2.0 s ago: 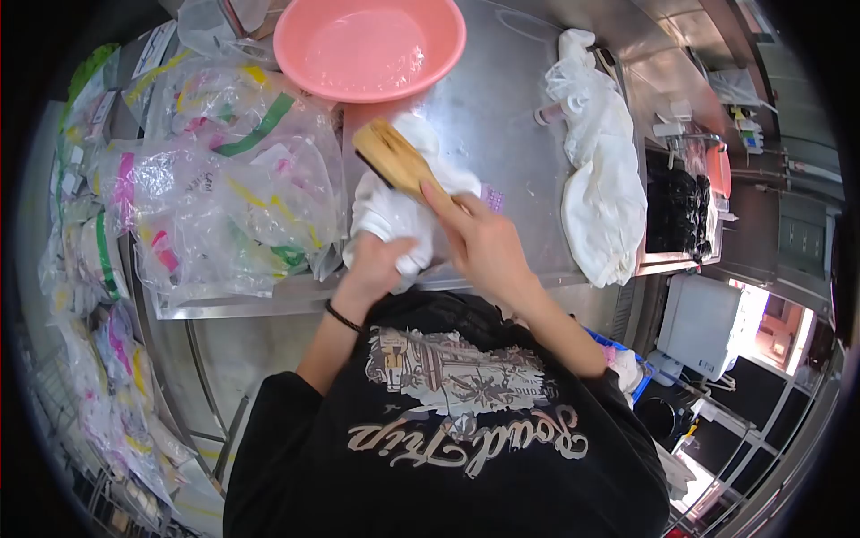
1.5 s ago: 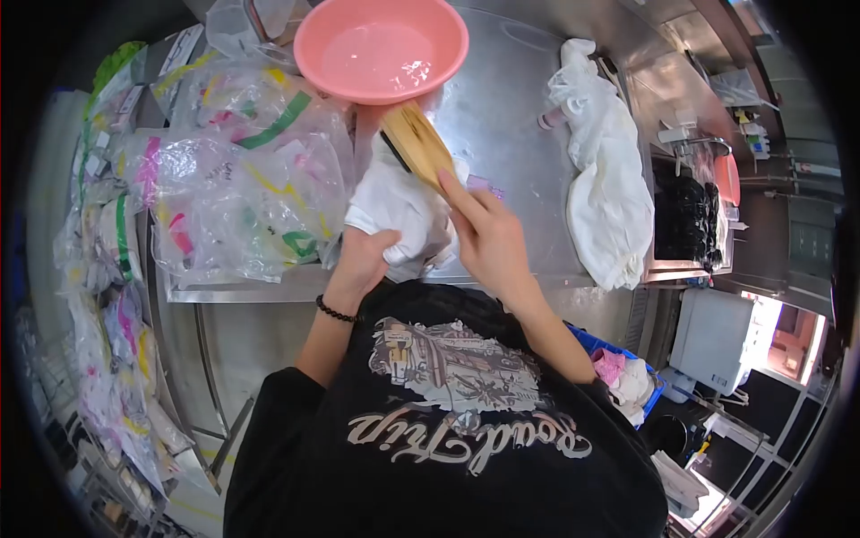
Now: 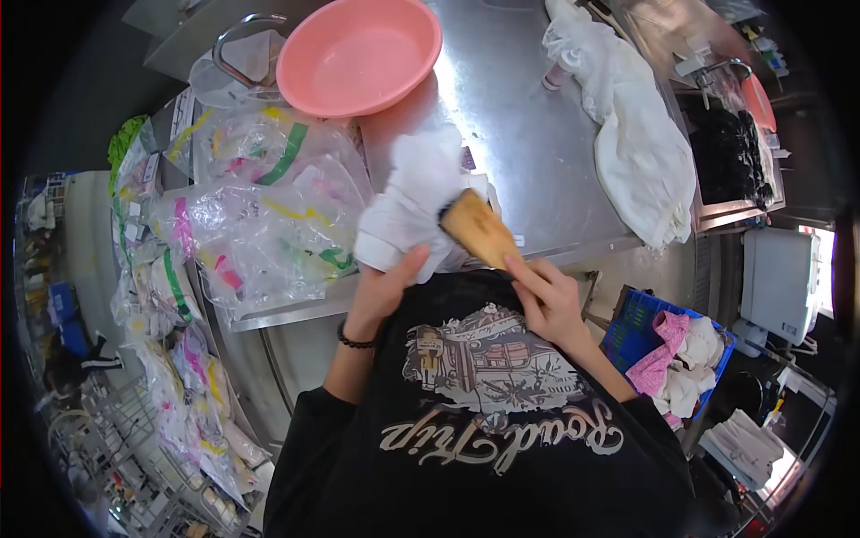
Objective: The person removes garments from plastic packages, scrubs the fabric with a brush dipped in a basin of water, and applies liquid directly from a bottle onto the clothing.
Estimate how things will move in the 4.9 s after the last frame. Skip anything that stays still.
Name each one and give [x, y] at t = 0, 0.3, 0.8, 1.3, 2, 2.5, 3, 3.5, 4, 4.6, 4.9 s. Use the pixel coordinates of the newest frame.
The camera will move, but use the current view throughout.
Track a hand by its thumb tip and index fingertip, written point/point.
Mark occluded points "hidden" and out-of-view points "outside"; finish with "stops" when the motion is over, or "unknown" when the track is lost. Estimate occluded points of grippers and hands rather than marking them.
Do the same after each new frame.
wooden scrub brush: [486, 237] [479, 229] [517, 247] [536, 233] [542, 144] [588, 123] [514, 234] [559, 181] [566, 184] [564, 232] [575, 183]
white garment with tags: [417, 202] [449, 188] [416, 171] [445, 194] [444, 203] [475, 217] [452, 168] [417, 120] [479, 185] [465, 186] [482, 232]
left hand: [424, 245]/[407, 202] [452, 237]/[446, 202] [423, 228]/[408, 177] [430, 236]/[445, 193] [424, 247]/[424, 202] [417, 213]/[440, 189] [366, 171]/[412, 145] [380, 203]/[361, 106] [409, 237]/[420, 111] [401, 235]/[412, 130] [367, 248]/[405, 140]
right hand: [523, 283]/[505, 258] [516, 268]/[503, 235] [533, 288]/[520, 260] [541, 278]/[532, 253] [535, 208]/[547, 172] [559, 181]/[559, 144] [543, 267]/[546, 233] [559, 209]/[571, 198] [568, 215]/[579, 195] [555, 290]/[567, 265] [579, 269]/[575, 245]

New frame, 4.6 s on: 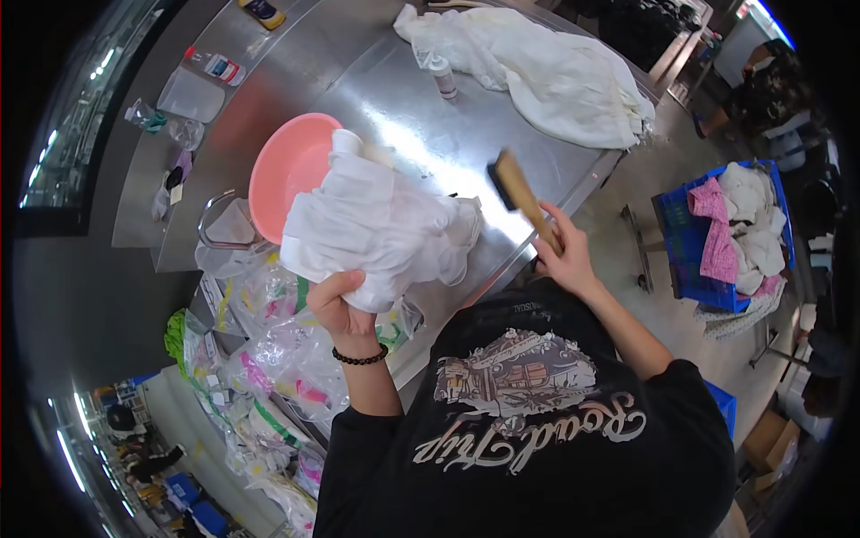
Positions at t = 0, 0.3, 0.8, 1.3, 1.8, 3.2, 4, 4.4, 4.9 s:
wooden scrub brush: [523, 196] [461, 159] [481, 120] [469, 94] [473, 160] stops
white garment with tags: [376, 226] [388, 247] [433, 247] [408, 264] [330, 306] [454, 275] [508, 303] [508, 300] [424, 244]
left hand: [354, 284]/[322, 217] [336, 304]/[312, 228] [387, 259]/[373, 232] [374, 286]/[362, 248] [255, 357]/[266, 316] [373, 287]/[384, 257] [559, 380]/[576, 319] [522, 343]/[510, 284] [353, 293]/[359, 281]
right hand: [540, 247]/[535, 220] [491, 218]/[481, 204] [478, 189]/[469, 168] [475, 177]/[467, 157] [486, 200]/[484, 180] [504, 212]/[500, 166] [464, 273]/[448, 259] [455, 291]/[434, 282] [448, 214]/[413, 179]

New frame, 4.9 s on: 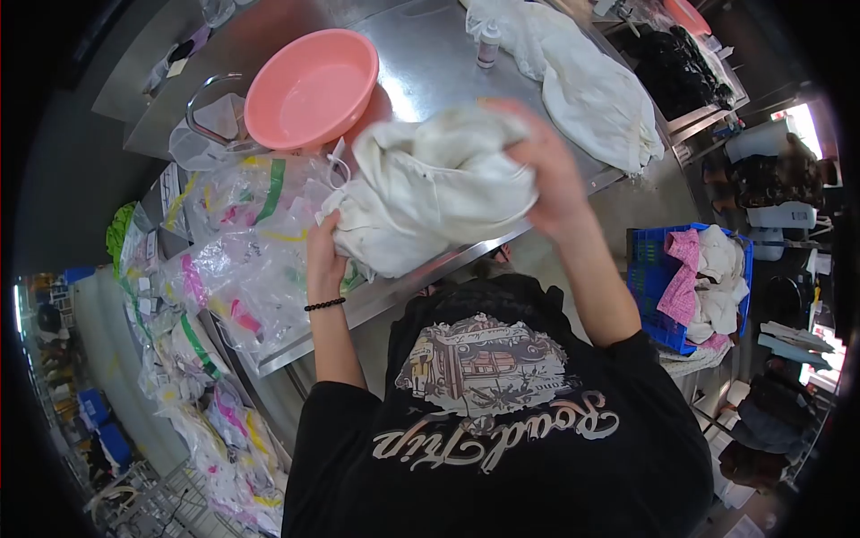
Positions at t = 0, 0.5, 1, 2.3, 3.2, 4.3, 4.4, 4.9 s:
white garment with tags: [427, 186] [467, 102] [461, 80] [482, 237] [182, 449] stops
left hand: [334, 214]/[342, 205] [442, 157]/[450, 54] [514, 18]/outside [433, 266]/[433, 225] [542, 168]/[539, 145] [456, 399]/[452, 391] [447, 421]/[445, 414] [449, 461]/[445, 456]
right hand: [506, 147]/[478, 103] [477, 172]/[466, 150] [458, 179]/[442, 177] [586, 280]/[590, 279] [622, 195]/[620, 193] [517, 215]/[514, 219] [490, 205]/[489, 207] [397, 370]/[398, 361]

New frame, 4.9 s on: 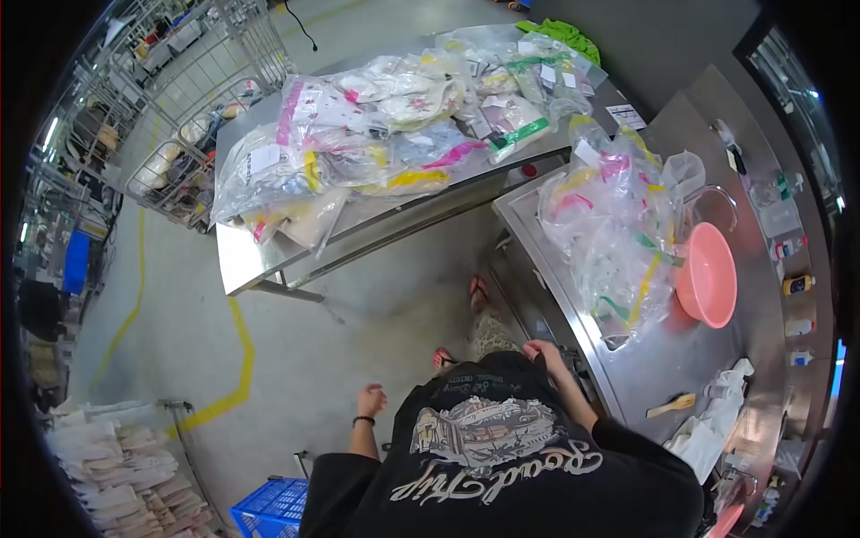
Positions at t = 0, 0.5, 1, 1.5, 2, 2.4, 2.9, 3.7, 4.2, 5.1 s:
clear bag with pink tape: [390, 81] [390, 81] [390, 81] [398, 77] [377, 88] [336, 103] [342, 134] [309, 90] [321, 81] [338, 88]
white garment with black trim: [390, 81] [390, 81] [390, 81] [398, 77] [371, 96] [335, 108] [349, 143] [317, 96] [330, 87] [335, 91]
left hand: [379, 393]/[380, 387] [376, 378]/[378, 381] [373, 128]/[376, 129] [373, 78]/[371, 74] [325, 100]/[335, 97] [300, 132]/[305, 126] [320, 149]/[329, 149] [286, 117]/[293, 102] [296, 102]/[310, 88] [297, 109]/[289, 125]
right hand: [526, 351]/[526, 350] [447, 169]/[443, 160] [437, 82]/[437, 74] [468, 86]/[468, 77] [385, 103]/[394, 107] [339, 103]/[339, 84] [403, 93]/[417, 81] [374, 89]/[376, 77] [372, 75]/[377, 63] [346, 123]/[358, 115]

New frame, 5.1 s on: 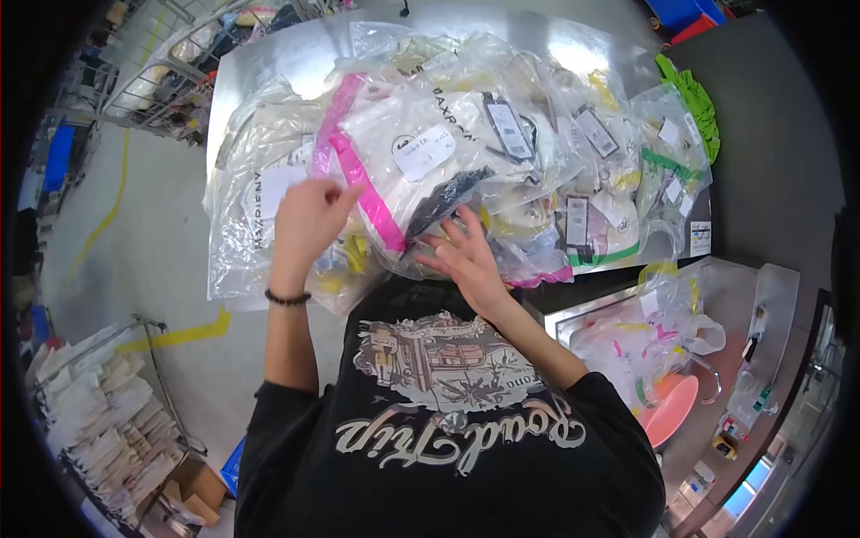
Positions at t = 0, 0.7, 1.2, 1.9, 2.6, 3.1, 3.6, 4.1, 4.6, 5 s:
clear bag with pink tape: [437, 151] [433, 148] [432, 163] [435, 182] [486, 191] [641, 145] [662, 338] [652, 328] [573, 319] [407, 365]
white garment with black trim: [430, 155] [426, 152] [417, 165] [417, 179] [445, 184] [582, 132] [478, 170] [482, 161] [507, 191] [507, 191]
left hand: [358, 193]/[338, 215] [352, 211]/[346, 200] [467, 253]/[457, 259] [490, 278]/[485, 288] [373, 142]/[374, 137] [649, 280]/[694, 246] [458, 232]/[476, 187] [455, 198]/[478, 155] [432, 295]/[415, 220] [310, 375]/[273, 343]
right hand: [438, 255]/[452, 210] [532, 166]/[535, 156] [517, 221]/[515, 191] [547, 200]/[559, 170] [531, 224]/[542, 206] [516, 243]/[565, 174] [646, 353]/[654, 331] [645, 345]/[649, 337] [503, 306]/[524, 253] [443, 256]/[436, 231]

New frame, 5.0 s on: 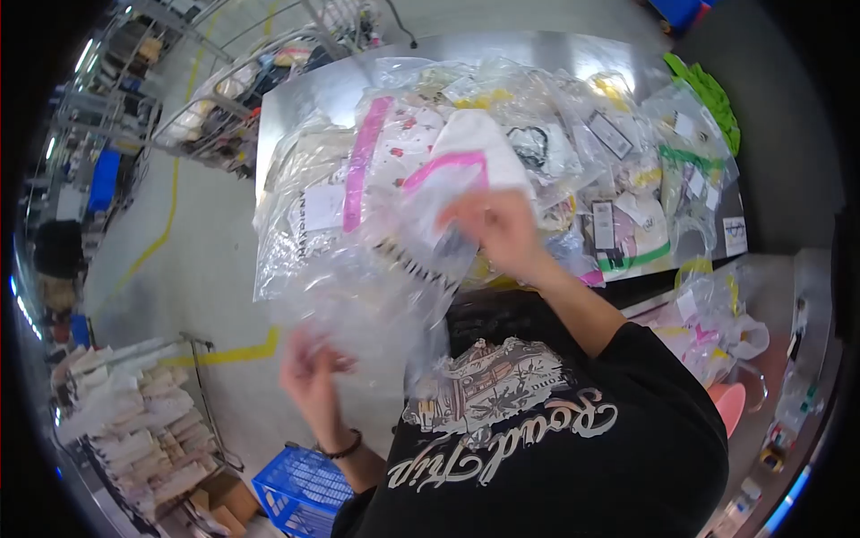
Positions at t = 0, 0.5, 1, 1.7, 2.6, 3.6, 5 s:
clear bag with pink tape: [383, 282] [283, 365] [519, 249] [664, 242] [698, 162] [669, 164] [669, 164]
white garment with black trim: [481, 159] [496, 159] [642, 341] [610, 248] [699, 149] [670, 170] [670, 170]
bagged strawberry-print garment: [399, 148] [399, 148] [399, 148] [399, 148] [399, 148] [541, 127] [520, 164]
bagged plain white garment: hidden hidden hidden hidden hidden [465, 149] [336, 196]
left hand: [333, 353]/[302, 324] [242, 379]/[234, 358] [553, 229]/[565, 201] [577, 352]/[607, 356] [534, 302]/[549, 282] [568, 180]/[570, 152] [346, 226]/[328, 202]
right hand: [447, 235]/[440, 215] [524, 151]/[518, 125] [639, 273]/[614, 245] [588, 241]/[618, 215] [670, 164]/[680, 141] [583, 158]/[590, 140] [442, 238]/[431, 210]

